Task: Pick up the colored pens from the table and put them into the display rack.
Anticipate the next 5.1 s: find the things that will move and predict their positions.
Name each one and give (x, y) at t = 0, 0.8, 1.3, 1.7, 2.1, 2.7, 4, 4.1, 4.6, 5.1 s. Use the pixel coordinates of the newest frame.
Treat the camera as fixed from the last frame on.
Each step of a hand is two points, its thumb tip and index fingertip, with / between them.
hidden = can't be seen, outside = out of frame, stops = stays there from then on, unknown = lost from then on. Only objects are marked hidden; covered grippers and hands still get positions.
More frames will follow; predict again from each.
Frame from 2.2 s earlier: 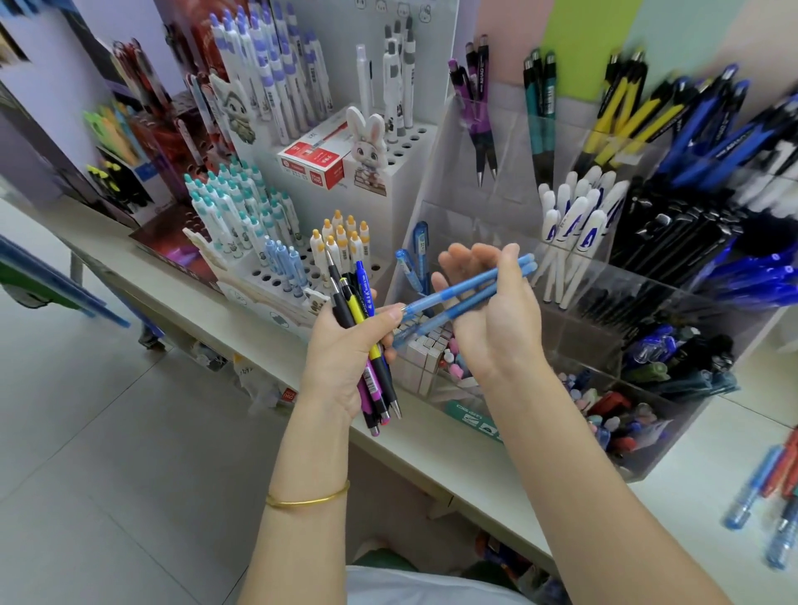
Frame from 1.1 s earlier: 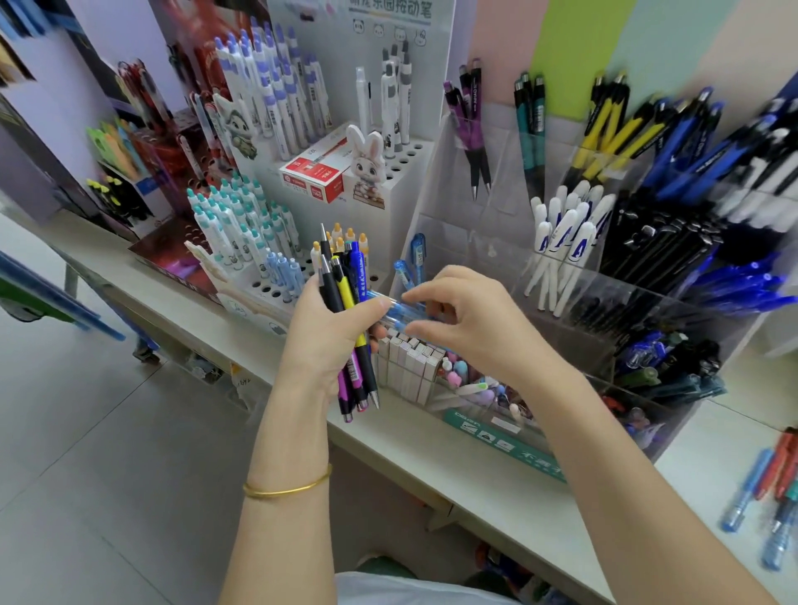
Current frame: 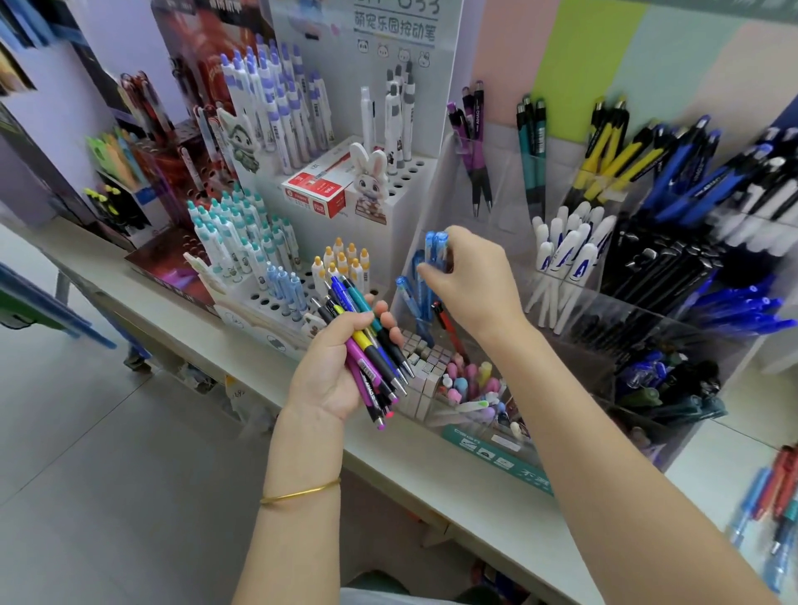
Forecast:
light blue pens: (434, 268) (415, 302) stops
purple and black pens: (365, 374) (370, 379) (408, 402) (407, 379) (415, 365) (441, 341) (596, 187) (594, 132) (513, 91) (478, 138)
pink and black pens: hidden hidden hidden hidden hidden hidden (447, 328) (443, 319) (441, 302) (429, 296)
teal and black pen: (372, 318) (375, 316) (413, 326) (380, 323) (350, 320) (349, 308) hidden hidden hidden (424, 193)
yellow and black pens: (364, 342) (369, 349) (410, 370) (397, 351) (407, 339) (405, 324) (441, 291) (440, 282) (439, 253) (427, 251)
blue translucent pen: (355, 314) (362, 322) (398, 327) (345, 329) (348, 332) (343, 320) (422, 274) (420, 262) (424, 206) (415, 204)
left hand: (383, 315)/(384, 293) (388, 317)/(392, 298) (436, 333)/(441, 331) (399, 319)/(387, 322) (404, 316)/(401, 314) (393, 304)/(390, 299) (435, 252)/(434, 263) (438, 236)/(440, 250) (456, 195)/(450, 209) (447, 197)/(439, 211)
right hand: (422, 262)/(445, 264) (409, 285)/(425, 268) (429, 327)/(429, 324) (429, 433)/(430, 371) (453, 395)/(449, 349) (498, 354)/(496, 325) (645, 145)/(644, 145) (627, 99)/(633, 95) (502, 75)/(518, 70) (485, 119)/(496, 91)

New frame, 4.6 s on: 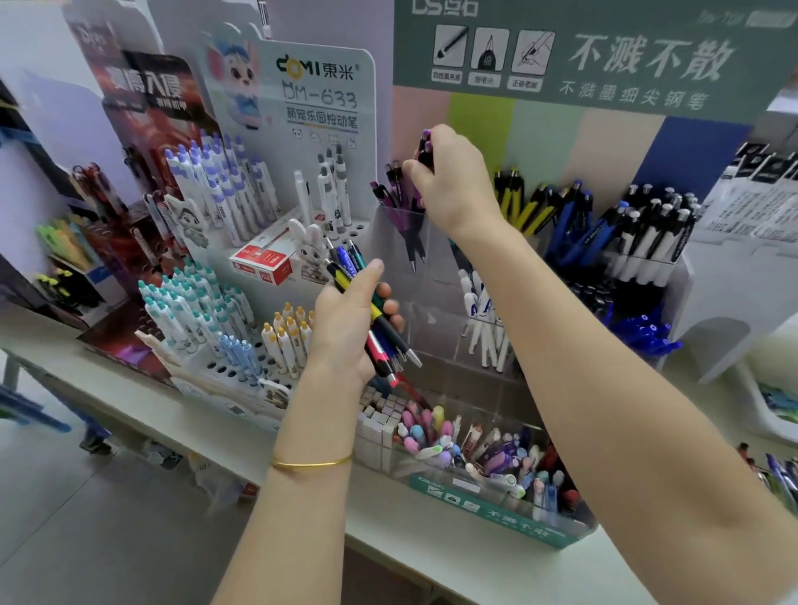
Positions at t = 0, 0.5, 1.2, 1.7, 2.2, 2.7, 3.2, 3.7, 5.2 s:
purple and black pens: (421, 168) (403, 205) stops
pink and black pens: (378, 357) (367, 352) (388, 409) (387, 414) (380, 406) (378, 424) (364, 418) (347, 405) (449, 388)
teal and black pen: hidden (353, 260) (381, 328) (367, 348) (367, 336) (351, 362) (302, 372) (308, 371) (340, 366)
yellow and black pens: (372, 312) (362, 311) (379, 375) (379, 388) (374, 396) (369, 401) (327, 406) (331, 414) (361, 393)
blue translucent pen: (353, 272) (346, 270) (380, 357) (365, 362) (372, 361) (371, 392) (332, 393) (339, 391) (365, 381)
left hand: (381, 260)/(376, 273) (374, 262)/(368, 274) (396, 331)/(399, 315) (381, 359)/(383, 336) (373, 383)/(386, 336) (354, 363)/(366, 344) (304, 374)/(314, 354) (312, 374)/(318, 354) (343, 353)/(347, 351)
right hand: (409, 157)/(422, 153) (405, 189)/(411, 166) (426, 332)/(414, 332) (402, 382)/(401, 388) (410, 383)/(398, 398) (402, 378)/(393, 400) (378, 409)/(377, 387) (363, 399)/(384, 373) (441, 378)/(435, 377)

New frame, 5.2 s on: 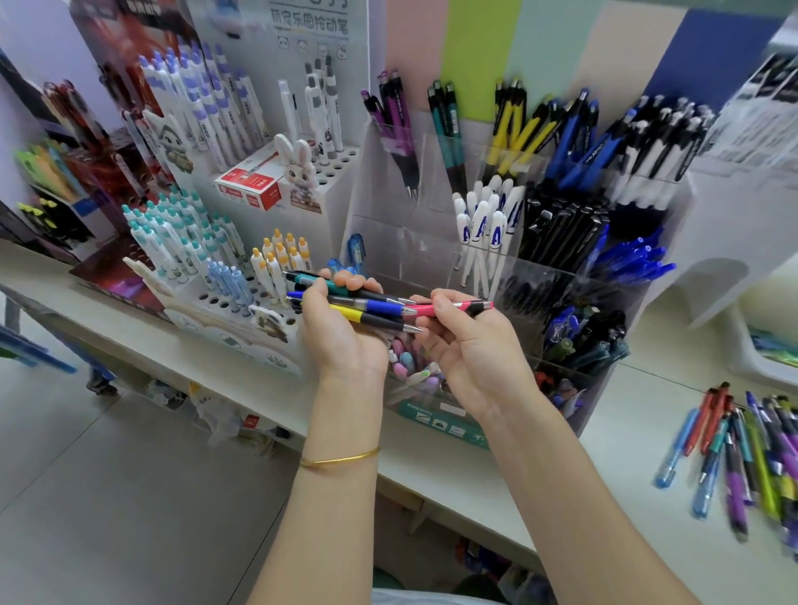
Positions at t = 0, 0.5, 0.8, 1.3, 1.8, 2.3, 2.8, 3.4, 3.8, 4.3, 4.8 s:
pink and black pens: (439, 308) (439, 288) (424, 176) (377, 203) (367, 212) stops
teal and black pen: (330, 287) (314, 280) (316, 266) (335, 245) (361, 248) (389, 255) (425, 259) (434, 277) (432, 275) (432, 257) (470, 93)
yellow and black pens: (352, 314) (333, 307) (329, 297) (335, 280) (347, 286) (362, 291) (370, 298) (376, 297) (388, 279) (397, 263) (418, 211)
blue translucent pen: (355, 303) (339, 294) (334, 288) (342, 277) (351, 282) (369, 290) (373, 298) (379, 309) (375, 278) (380, 258) (400, 235)
left hand: (333, 275)/(336, 271) (317, 267)/(324, 270) (314, 252)/(322, 257) (343, 246)/(347, 228) (364, 254)/(364, 231) (386, 260)/(392, 235) (387, 260)/(398, 248) (356, 237)/(393, 254) (394, 272)/(399, 254) (401, 249)/(411, 240) (421, 210)/(432, 193)
right hand: (432, 299)/(425, 297) (447, 284)/(459, 265) (420, 178)/(426, 161) (383, 193)/(384, 171) (388, 190)/(388, 157) (376, 192)/(373, 195) (393, 188)/(392, 184) (401, 223)/(397, 223) (408, 219)/(401, 221) (419, 199)/(413, 191) (480, 29)/(496, 14)

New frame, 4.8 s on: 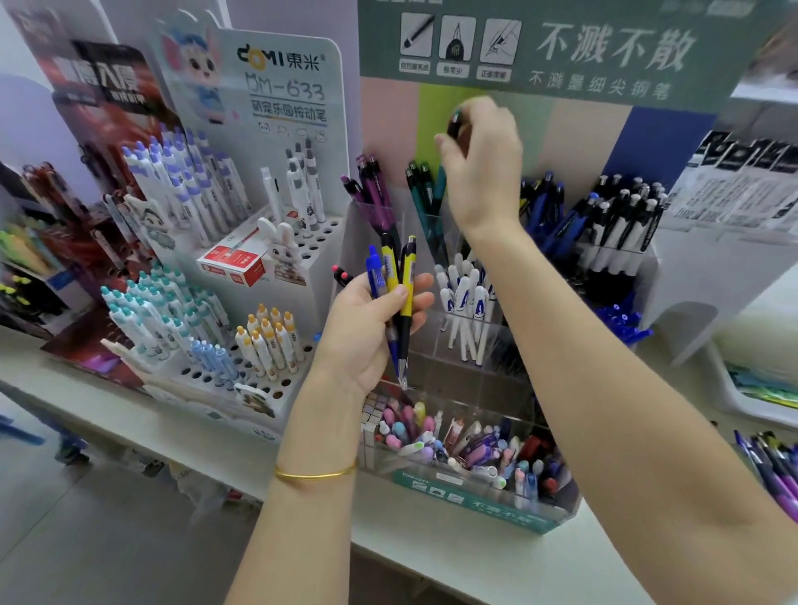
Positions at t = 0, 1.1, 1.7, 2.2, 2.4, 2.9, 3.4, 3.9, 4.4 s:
teal and black pen: (443, 175) (434, 201) stops
yellow and black pens: (401, 287) (471, 204) (486, 198) stops
blue translucent pen: (385, 312) (432, 250) (427, 259) (496, 326) (539, 368) (650, 356) (702, 306) (635, 320) (625, 329)
left hand: (404, 288)/(414, 269) (448, 224)/(467, 218) (440, 227)/(452, 218) (498, 297)/(525, 295) (547, 349)/(569, 341) (504, 380)/(522, 369) (516, 373)/(533, 357) (539, 357)/(555, 342) (596, 367)/(615, 357)
right hand: (448, 126)/(462, 112) (472, 165)/(482, 164) (502, 169)/(506, 142) (551, 246)/(537, 247) (544, 324)/(549, 329) (658, 325)/(662, 327) (712, 289)/(711, 284) (649, 289)/(648, 284) (642, 335)/(656, 319)

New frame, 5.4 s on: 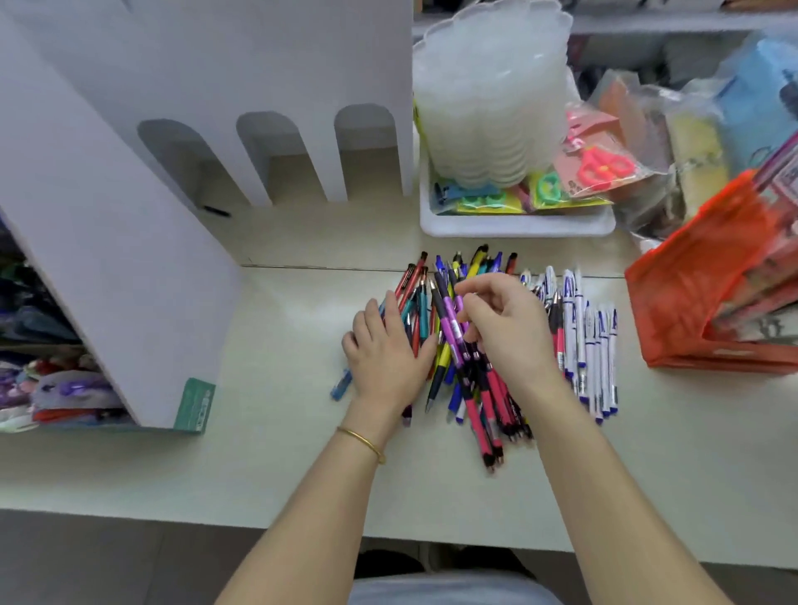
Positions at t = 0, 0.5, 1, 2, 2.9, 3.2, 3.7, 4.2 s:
bunch of assorted colored pens: (418, 331) (421, 319) (397, 312) (421, 293) (445, 307) (447, 305) (455, 307) (392, 323)
red pens with black tops: (410, 282) (410, 282) (382, 274) (422, 245) (461, 275) (457, 268) (474, 276) (397, 297)
left hand: (434, 330)/(385, 292) (437, 322)/(404, 279) (393, 313)/(360, 274) (428, 290)/(409, 268) (434, 307)/(430, 290) (444, 305)/(433, 291) (452, 315)/(444, 293) (409, 307)/(405, 304)
right hand: (470, 296)/(455, 285) (470, 280)/(453, 269) (460, 275)/(443, 265) (494, 268)/(478, 255) (507, 283)/(493, 272) (515, 303)/(500, 290) (512, 308)/(497, 296) (471, 303)/(453, 296)

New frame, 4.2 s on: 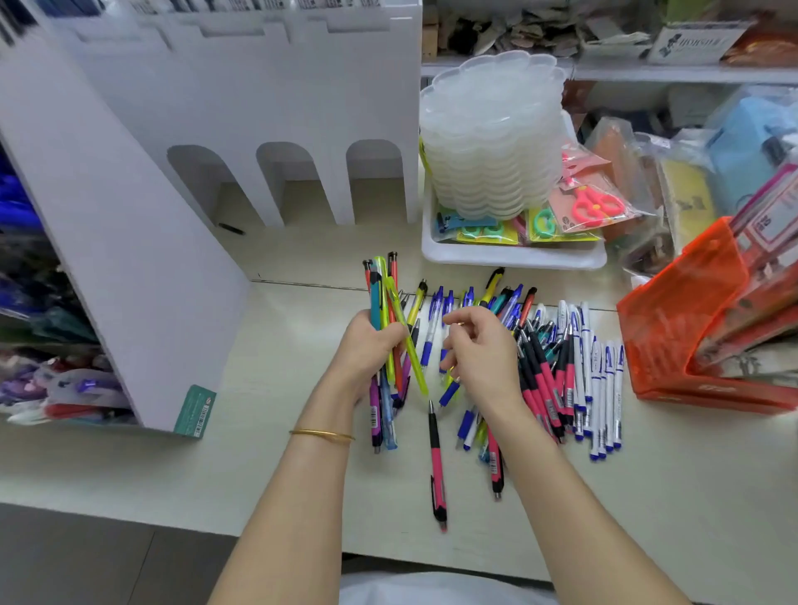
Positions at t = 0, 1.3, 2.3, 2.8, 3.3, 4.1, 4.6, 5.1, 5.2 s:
bunch of assorted colored pens: (387, 343) (291, 267) (178, 327) outside outside outside outside outside outside
red pens with black tops: (394, 318) (290, 239) (181, 299) outside outside outside outside outside outside
left hand: (404, 329)/(401, 325) (329, 288)/(304, 249) (218, 322)/(211, 304) outside outside outside outside outside outside
right hand: (464, 328)/(446, 320) (331, 261)/(311, 267) (241, 324)/(218, 345) outside outside outside outside outside outside

